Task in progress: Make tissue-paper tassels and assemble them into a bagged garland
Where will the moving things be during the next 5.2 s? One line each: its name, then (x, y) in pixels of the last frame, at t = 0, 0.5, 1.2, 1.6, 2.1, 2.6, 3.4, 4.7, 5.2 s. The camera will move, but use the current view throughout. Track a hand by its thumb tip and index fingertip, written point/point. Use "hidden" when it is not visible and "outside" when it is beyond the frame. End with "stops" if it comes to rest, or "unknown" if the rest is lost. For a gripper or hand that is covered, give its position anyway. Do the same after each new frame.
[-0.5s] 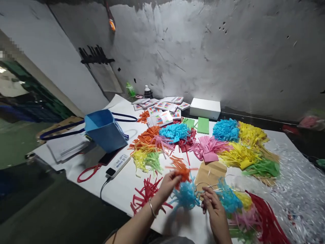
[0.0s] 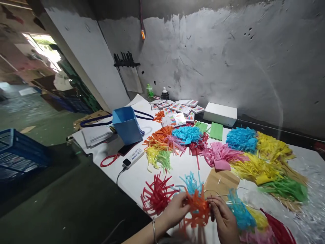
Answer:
orange paper tassel: (198, 209) (195, 218) (195, 228) (195, 227) (194, 228) (194, 213) hidden (228, 212) (228, 212)
red paper tassel: (157, 194) (157, 194) (157, 194) (157, 194) (157, 194) (157, 194) (157, 194) (156, 192) (165, 184)
ribbon garland with tassels: (251, 220) (258, 225) (266, 227) (266, 225) (266, 226) (266, 225) (264, 224) hidden hidden
left hand: (189, 204)/(193, 201) (201, 202)/(202, 205) (205, 209)/(205, 213) (205, 206)/(205, 212) (209, 212)/(206, 218) (208, 208)/(207, 213) (212, 222)/(216, 220) (167, 196)/(170, 197) (164, 155)/(166, 151)
right hand: (212, 205)/(207, 203) (215, 209)/(209, 203) (214, 214)/(208, 217) (216, 215)/(210, 217) (215, 219)/(209, 222) (218, 222)/(212, 223) (214, 211)/(209, 211) unknown

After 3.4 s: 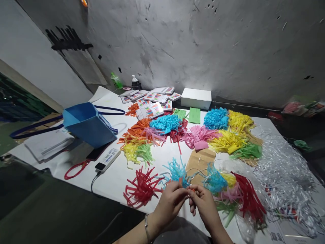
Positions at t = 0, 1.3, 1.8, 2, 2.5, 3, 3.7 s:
green paper tassel: (144, 152) (144, 152) (143, 154) (145, 147) (165, 158) (169, 184) (184, 212)
yellow paper tassel: (131, 151) (131, 151) (131, 151) (133, 152) (162, 165) (167, 170) (167, 170)
red paper tassel: (142, 187) (139, 187) (147, 178) stops
ribbon garland with tassels: (229, 185) hidden hidden (202, 166) (215, 179) (227, 189) (234, 191)
left hand: (188, 198)/(192, 195) (150, 187)/(154, 187) (143, 150)/(145, 145) (145, 143)/(145, 143) (165, 164)/(164, 160) (159, 171)/(157, 162) (187, 186)/(186, 185)

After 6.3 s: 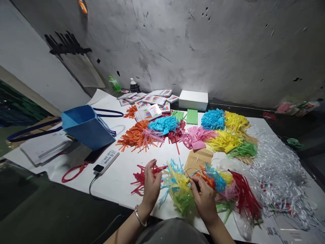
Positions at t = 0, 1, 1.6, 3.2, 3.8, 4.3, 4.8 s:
yellow paper tassel: (180, 186) (180, 196) (180, 193) hidden (184, 203) stops
pink paper tassel: (150, 138) (150, 138) (150, 138) (153, 136) (164, 175) (177, 181) (182, 202)
ribbon garland with tassels: (226, 184) (227, 185) (226, 183) hidden (217, 179) (226, 183) (226, 184)
left hand: (167, 174)/(166, 163) (183, 181)/(184, 186) (184, 180)/(184, 186) (147, 127)/(147, 127) (166, 170)/(167, 172) (165, 173)/(165, 167) (184, 185)/(187, 184)
right hand: (191, 182)/(189, 182) (192, 189)/(189, 190) (192, 188)/(189, 190) unknown

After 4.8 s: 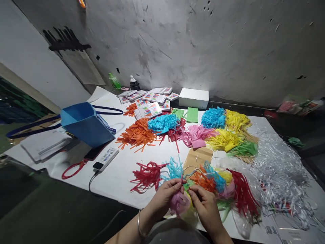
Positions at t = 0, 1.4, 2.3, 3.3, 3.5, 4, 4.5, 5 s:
pink paper tassel: (180, 201) (179, 183) (174, 191) (193, 171) stops
red paper tassel: (148, 176) (148, 176) (148, 176) (160, 178) (162, 191) (169, 199) stops
ribbon garland with tassels: (225, 184) (223, 182) (222, 182) (218, 182) (218, 181) (222, 184) stops
left hand: (183, 184)/(186, 183) (183, 184)/(184, 183) (180, 182)/(181, 187) (165, 171)/(166, 172) (171, 178)/(172, 180) (178, 184)/(178, 186) (179, 193)/(181, 192) (190, 218)/(191, 221)
right hand: (190, 190)/(186, 192) (186, 190)/(184, 196) (188, 191)/(185, 194) (181, 186)/(178, 185) (181, 185)/(177, 180) (187, 187)/(182, 186) (186, 188)/(183, 185) (206, 181)/(202, 180)

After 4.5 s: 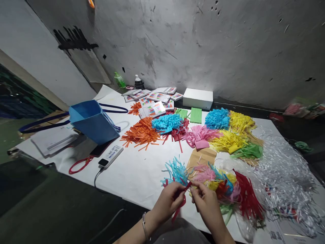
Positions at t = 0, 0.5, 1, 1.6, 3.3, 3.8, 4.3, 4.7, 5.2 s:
light blue paper tassel: (176, 172) (176, 172) (174, 168) (186, 193) (151, 172) (150, 148) (152, 144) (173, 180) (190, 194)
red paper tassel: (179, 197) (179, 202) (194, 178) stops
orange paper tassel: hidden hidden hidden hidden hidden (145, 127) (172, 145) (188, 184) (192, 190)
ribbon garland with tassels: (229, 186) (228, 185) (228, 184) (227, 184) hidden hidden hidden (223, 181) (229, 186)
left hand: (184, 192)/(186, 191) (194, 218)/(195, 221) (178, 175)/(181, 173) (185, 183)/(184, 181) (152, 158)/(152, 162) (150, 130)/(148, 130) (168, 151)/(172, 152) (187, 186)/(192, 189) (191, 184)/(197, 183)
right hand: (191, 188)/(188, 185) (211, 182)/(206, 181) (218, 186)/(213, 184) (193, 185)/(190, 188) unknown

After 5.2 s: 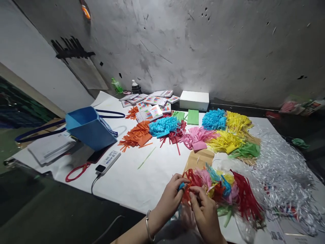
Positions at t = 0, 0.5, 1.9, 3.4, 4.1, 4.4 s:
light blue paper tassel: (180, 197) (181, 205) (178, 212) (183, 208) (183, 206) (183, 205)
orange paper tassel: (186, 193) (191, 197) (188, 202) (176, 179) (176, 179) (171, 180)
left hand: (186, 187)/(193, 185) (189, 189)/(189, 192) (184, 184)/(187, 194) (183, 192)/(182, 189) (183, 192)/(183, 191) (182, 190)/(181, 194)
right hand: (190, 194)/(186, 191) (197, 189)/(193, 187) (194, 197)/(188, 198) (189, 196)/(187, 203) stops

